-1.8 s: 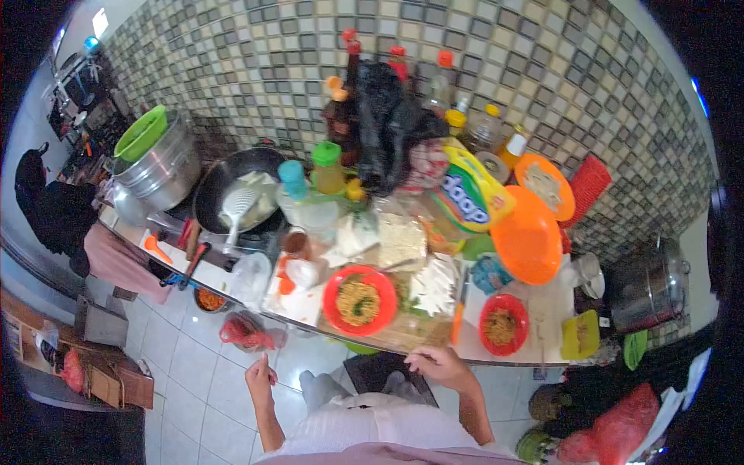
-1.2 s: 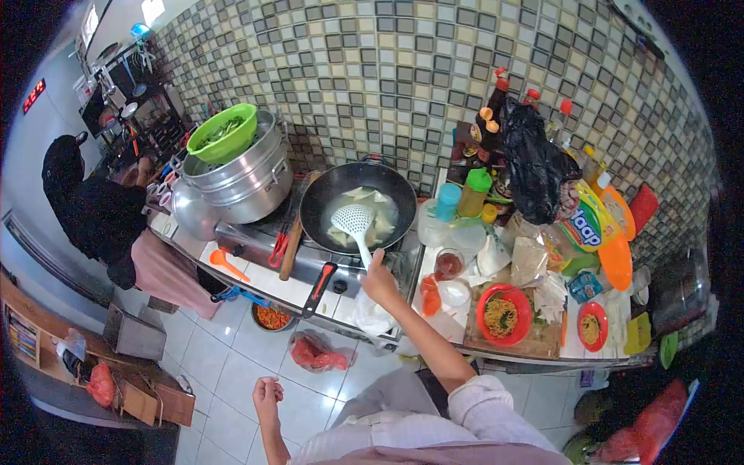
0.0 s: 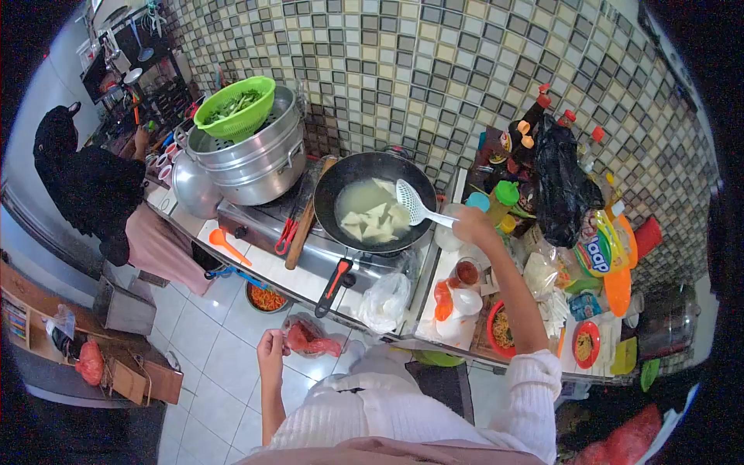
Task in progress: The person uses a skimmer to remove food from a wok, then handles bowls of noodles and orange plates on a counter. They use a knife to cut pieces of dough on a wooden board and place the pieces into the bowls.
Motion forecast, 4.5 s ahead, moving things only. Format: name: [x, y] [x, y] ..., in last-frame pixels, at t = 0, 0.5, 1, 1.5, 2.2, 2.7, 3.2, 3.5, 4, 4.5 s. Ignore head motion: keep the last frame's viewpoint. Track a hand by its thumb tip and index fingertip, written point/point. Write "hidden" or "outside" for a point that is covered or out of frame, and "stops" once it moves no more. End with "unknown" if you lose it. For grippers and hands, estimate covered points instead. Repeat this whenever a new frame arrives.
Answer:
white slotted skimmer: [415, 206] [402, 219] [369, 202] [366, 186] [377, 175] [372, 192] [381, 179] [383, 177] [406, 204] [372, 203]
left hand: [278, 331]/[285, 337] [317, 292]/[323, 294] [333, 292]/[338, 298] stops
right hand: [455, 224]/[456, 219] [444, 249]/[447, 257] [403, 240]/[402, 253] [396, 221]/[401, 235] [409, 240]/[405, 257] [408, 244]/[409, 258] [401, 236]/[407, 243] [405, 232]/[411, 242] [426, 246]/[434, 254] [398, 237]/[404, 248]

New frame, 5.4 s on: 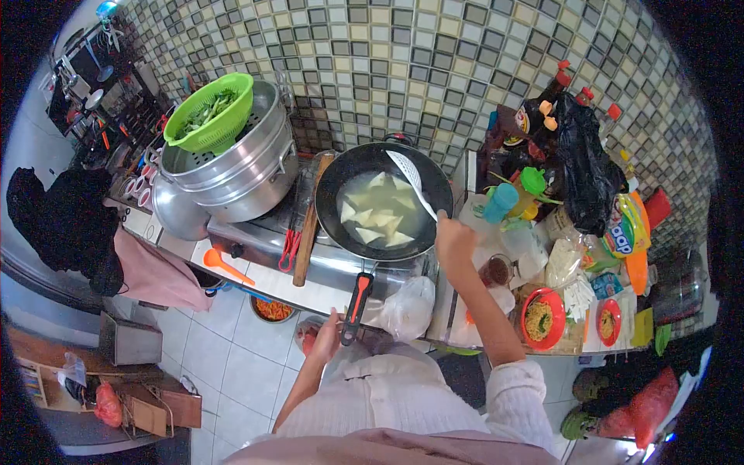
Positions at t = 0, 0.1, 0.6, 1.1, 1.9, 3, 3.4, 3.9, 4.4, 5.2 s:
white slotted skimmer: [410, 178] [402, 178] [386, 203] [387, 215] [393, 209] stops
red bowl of noodles with greens: [542, 319] [542, 319] [542, 319] [542, 319] [542, 319] [542, 319] [543, 320] [609, 344] [645, 355] [615, 358]
red bowl of plain noodles: [608, 322] [608, 322] [608, 322] [608, 322] [608, 322] [608, 322] [608, 322] [608, 322] [618, 323] [647, 319]
left hand: [333, 310]/[351, 315] [344, 315]/[353, 317] [366, 297]/[368, 301] [360, 305]/[366, 310] [320, 358]/[324, 367] [375, 409]/[377, 412] [430, 397]/[432, 400] [575, 365]/[568, 373] [610, 333]/[602, 323] [605, 334]/[601, 337]
right hand: [445, 223]/[444, 224] [437, 224]/[436, 226] [425, 242]/[425, 242] [411, 266]/[426, 265] [416, 261]/[430, 260] [554, 366]/[561, 361] [559, 337]/[555, 330] [617, 359]/[618, 348] [643, 375]/[643, 370] [617, 374]/[615, 369]

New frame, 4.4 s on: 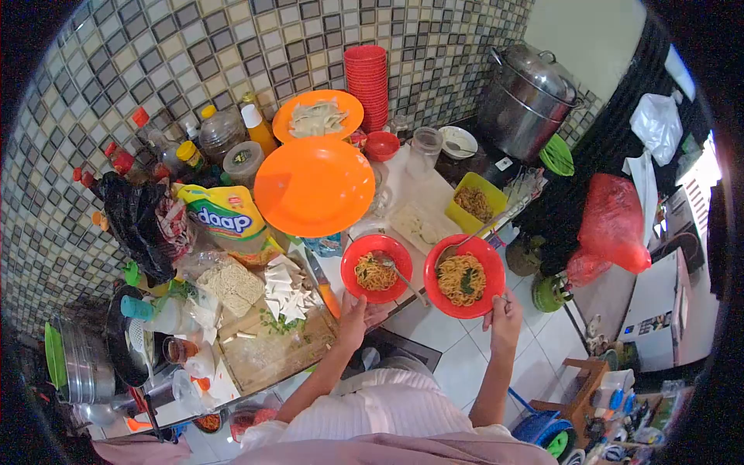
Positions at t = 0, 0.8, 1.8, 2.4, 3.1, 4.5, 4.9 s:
red bowl of noodles with greens: [464, 276] [387, 327] [359, 312] [360, 322] stops
red bowl of plain noodles: [375, 269] [356, 276] stops
empty orange plate: [314, 186] [314, 186] [314, 186] [314, 186] [322, 180] [359, 268] [345, 271]
orange plate of dumplings: [317, 117] [317, 117] [317, 117] [317, 117] [317, 117] [317, 93] [312, 102]
left hand: [362, 295]/[356, 284] [319, 324]/[325, 326] [300, 332]/[299, 343] [277, 345]/[284, 354] [258, 386]/[261, 393] [316, 270]/[302, 270] [299, 274]/[287, 277]
right hand: [497, 295]/[493, 285] [425, 335]/[421, 326] [388, 327]/[388, 321] [403, 349]/[407, 358] [354, 124]/[354, 127] [366, 86]/[362, 80] [370, 93]/[365, 85]

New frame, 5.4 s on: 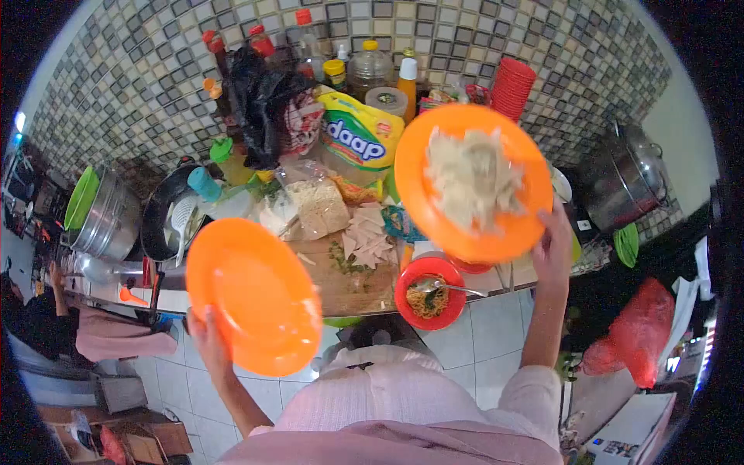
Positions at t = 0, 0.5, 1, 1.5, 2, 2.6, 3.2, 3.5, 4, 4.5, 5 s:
empty orange plate: [253, 296] [210, 307] [222, 295] [284, 276] [231, 290] [216, 317] [280, 303] [308, 296] stops
orange plate of dumplings: [473, 183] [312, 295] [307, 285] [307, 285] [307, 285] [298, 285] [430, 262] [511, 170] [459, 99] stops
left hand: [212, 307]/[211, 298] [173, 326]/[176, 318] [186, 309]/[190, 302] [236, 277]/[239, 266] [192, 303]/[193, 295] [177, 335]/[175, 324] [230, 312]/[228, 311] [263, 300]/[257, 302] [267, 306]/[264, 308] stops
right hand: [546, 211]/[538, 182] [356, 317]/[359, 297] [375, 331]/[375, 324] [461, 328]/[452, 320] [358, 327]/[356, 324] [323, 318]/[335, 297] [464, 321]/[482, 291] [536, 223]/[548, 207] [476, 116]/[483, 109] [472, 116]/[469, 112] [502, 289]/[496, 290]

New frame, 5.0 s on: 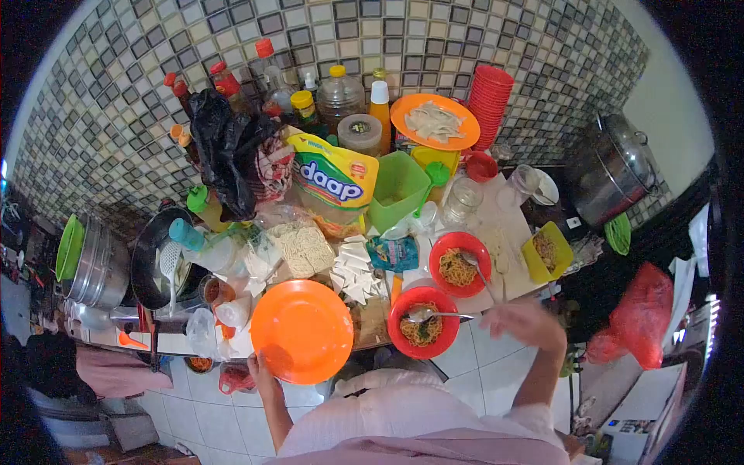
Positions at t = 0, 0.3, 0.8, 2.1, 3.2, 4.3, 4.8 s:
red bowl of noodles with greens: [423, 322] [423, 322] [418, 307] [421, 316] [422, 314] [422, 315] [424, 330]
clear glass jar: [462, 201] [462, 201] [462, 201] [462, 201] [481, 184] stops
left hand: [259, 353]/[261, 351] [259, 353]/[259, 353] [253, 358]/[255, 358] [412, 345]/[419, 344] [409, 345]/[417, 346] [412, 345]/[418, 344] [409, 358]/[413, 358]
right hand: [493, 323]/[487, 323] [449, 353]/[442, 345] [439, 329]/[436, 320] [481, 217]/[477, 223] [497, 194]/[493, 197] [422, 196]/[428, 191] [415, 237]/[409, 230]

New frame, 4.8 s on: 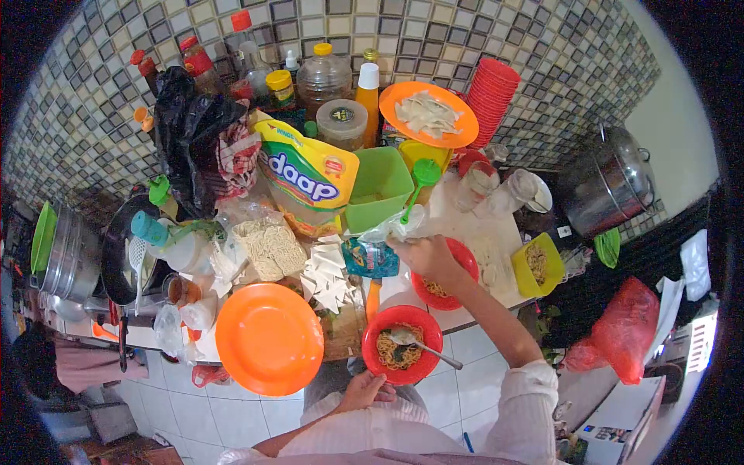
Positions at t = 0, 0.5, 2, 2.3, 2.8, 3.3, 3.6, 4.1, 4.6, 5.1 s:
red bowl of noodles with greens: [401, 344] [403, 353] [403, 364] [394, 364] [386, 338] [392, 313] stops
orange-handled knife: [374, 288] [374, 288] [374, 282] [378, 279] [511, 295] [508, 340] [489, 339] [370, 292] [415, 291] [465, 314]
teal plastic packet: [371, 258] [368, 251] [403, 236] stops
left hand: [383, 374]/[388, 373] [384, 382]/[388, 384] [384, 390]/[389, 390] [374, 392]/[378, 393] [368, 368]/[375, 368] [378, 343]/[384, 343] [386, 356]/[385, 348] [402, 388]/[385, 411] [369, 359]/[378, 364] [385, 218]/[367, 208]
right hand: [397, 246]/[391, 237] [352, 273]/[356, 257] [370, 292]/[380, 294] [376, 296]/[387, 293] [494, 310]/[505, 310] [500, 355]/[507, 354] [486, 356]/[491, 356] [371, 305]/[366, 309] [415, 308]/[410, 303] [462, 330]/[457, 319]

